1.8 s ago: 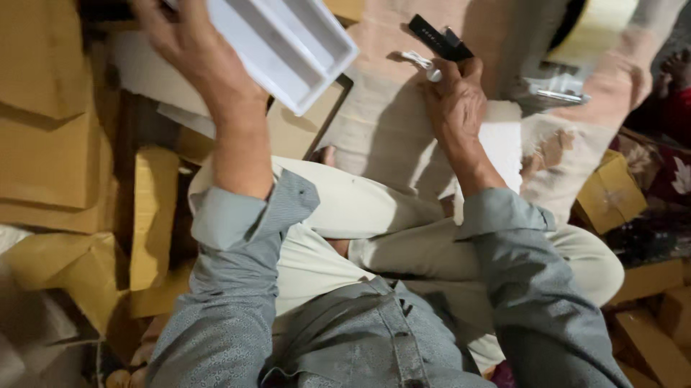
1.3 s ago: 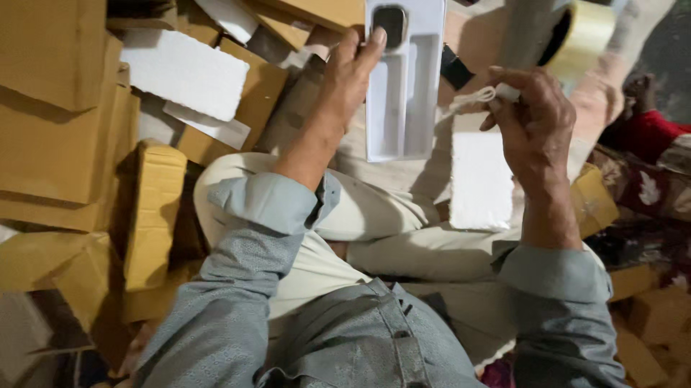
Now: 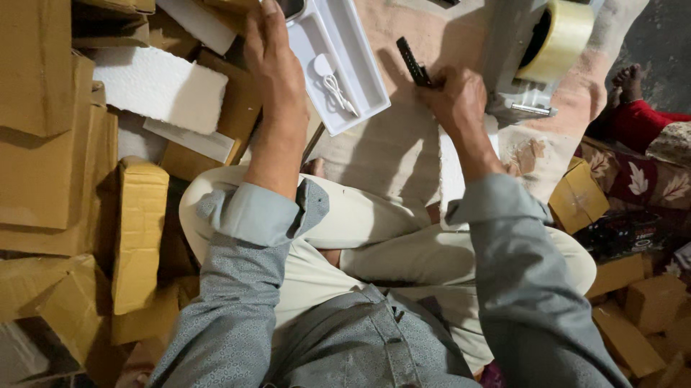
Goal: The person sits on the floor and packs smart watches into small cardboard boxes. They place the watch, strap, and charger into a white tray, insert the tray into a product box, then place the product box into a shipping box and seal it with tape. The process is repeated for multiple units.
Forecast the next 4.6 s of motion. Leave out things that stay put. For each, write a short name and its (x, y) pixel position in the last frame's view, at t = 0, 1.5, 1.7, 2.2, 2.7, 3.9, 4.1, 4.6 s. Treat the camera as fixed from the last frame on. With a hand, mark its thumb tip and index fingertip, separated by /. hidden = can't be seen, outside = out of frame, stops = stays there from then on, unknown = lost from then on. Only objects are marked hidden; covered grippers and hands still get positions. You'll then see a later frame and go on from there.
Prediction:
white tray with smart watch: (331, 52) (356, 54) (379, 64) (371, 67) (346, 61) (362, 53) (360, 54) (425, 134)
white charging cable: (334, 86) (348, 93) (367, 105) (360, 104) (340, 97) (358, 94) (356, 95) (406, 163)
long black watch strap: (410, 60) (436, 118) (404, 116) (383, 83) (359, 75) (380, 74) (378, 75) (426, 155)
black watch strap with buckle: (420, 73) (409, 141) (412, 142) (406, 137) (424, 112) (382, 90) (381, 93) (425, 171)
white foam sheet: (464, 170) (464, 170) (464, 170) (464, 170) (464, 170) (449, 112) (423, 105) (425, 135)
left hand: (266, 3)/outside (313, 2)/outside (342, 17)/(345, 19) (334, 16)/(336, 22) (306, 9)/(301, 1) (322, 6)/(328, 10) (324, 5)/(330, 7) (405, 85)/(406, 97)
right hand: (422, 87)/(433, 81) (433, 129)/(435, 116) (413, 124)/(421, 116) (420, 105)/(426, 121) (423, 118)/(426, 121) (416, 137)/(482, 91) (395, 133)/(454, 84) (460, 134)/(448, 121)

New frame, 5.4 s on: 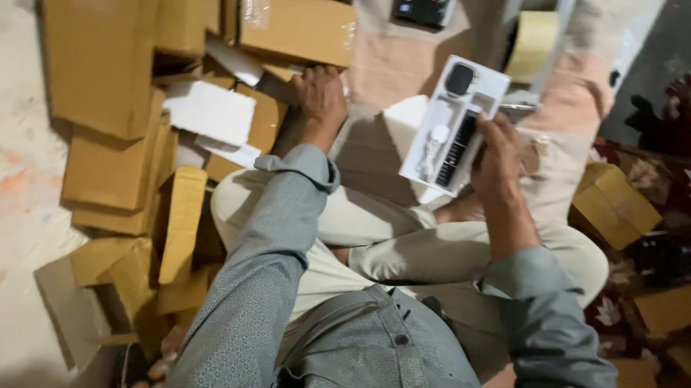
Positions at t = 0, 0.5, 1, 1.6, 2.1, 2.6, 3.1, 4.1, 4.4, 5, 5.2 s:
white tray with smart watch: (455, 126) (446, 121) (478, 108) (456, 112) (440, 121) (439, 122) (451, 118) (461, 107) (456, 110) (465, 105) (448, 111)
white charging cable: (433, 150) (425, 145) (449, 133) (425, 132) (416, 149) (407, 167) (418, 142) (427, 127) (423, 127) (429, 125) (414, 132)
long black watch strap: (459, 145) (451, 141) (475, 133) (455, 132) (441, 140) (448, 141) (464, 131) (475, 119) (470, 122) (479, 119) (460, 123)
black watch strap with buckle: (451, 163) (444, 159) (466, 147) (446, 147) (434, 156) (430, 173) (439, 172) (441, 160) (437, 162) (443, 162) (430, 169)
white leaflet with QR codes: hidden (366, 51) (380, 145) (379, 141) (414, 130) (435, 132) (446, 125) (455, 115) (450, 116) (460, 114) (440, 121)
black smart watch box lid: (294, 131) (294, 131) (294, 131) (294, 131) (294, 131) (294, 131) (319, 134) (390, 68) (404, 94) (370, 96) (400, 100)
left hand: (346, 88)/(330, 69) (367, 92)/(376, 79) (376, 149)/(360, 142) (384, 152)/(362, 140) (406, 134)/(394, 134) (434, 135)/(402, 138) (306, 125)/(296, 113) (366, 77)/(359, 60) (375, 113)/(370, 99) (381, 114)/(379, 104) (399, 123)/(403, 107)
right hand: (483, 118)/(478, 112) (476, 112)/(469, 114) (508, 104)/(506, 108) (482, 108)/(480, 110) (467, 113)/(459, 104) (467, 113)/(455, 103) (483, 111)/(473, 106) (495, 106)/(487, 98) (489, 104)/(481, 99) (501, 104)/(494, 98) (479, 106)/(469, 95)

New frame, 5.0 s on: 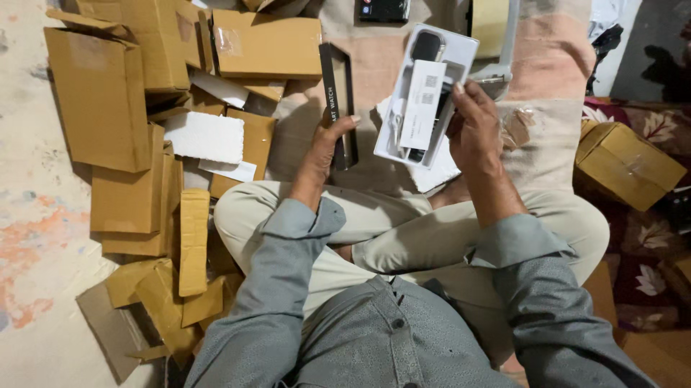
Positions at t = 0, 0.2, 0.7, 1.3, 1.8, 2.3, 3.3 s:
white tray with smart watch: (425, 96) (411, 104) (429, 105) hidden hidden hidden hidden
white charging cable: (396, 121) (384, 130) hidden hidden hidden hidden hidden
long black watch strap: (442, 106) (425, 113) hidden hidden hidden hidden hidden
white foam sheet: (430, 170) (430, 170) (430, 170) (414, 128) (413, 133) (408, 125) (397, 130)
white leaflet with QR codes: (422, 105) (405, 115) hidden hidden hidden hidden hidden
black smart watch box lid: (339, 106) (359, 102) (401, 99) (350, 111) (354, 124) (353, 128) (352, 129)
left hand: (354, 120)/(354, 112) (365, 124)/(370, 110) (430, 125)/(368, 76) (371, 146)/(334, 90) (349, 122)/(332, 126) (349, 143)/(328, 134) (350, 146)/(326, 131)
right hand: (458, 87)/(451, 83) (437, 93)/(427, 86) (432, 93)/(417, 88) (409, 140)/(436, 112) (426, 132)/(442, 125) (422, 126)/(436, 117) (403, 152)/(427, 128)

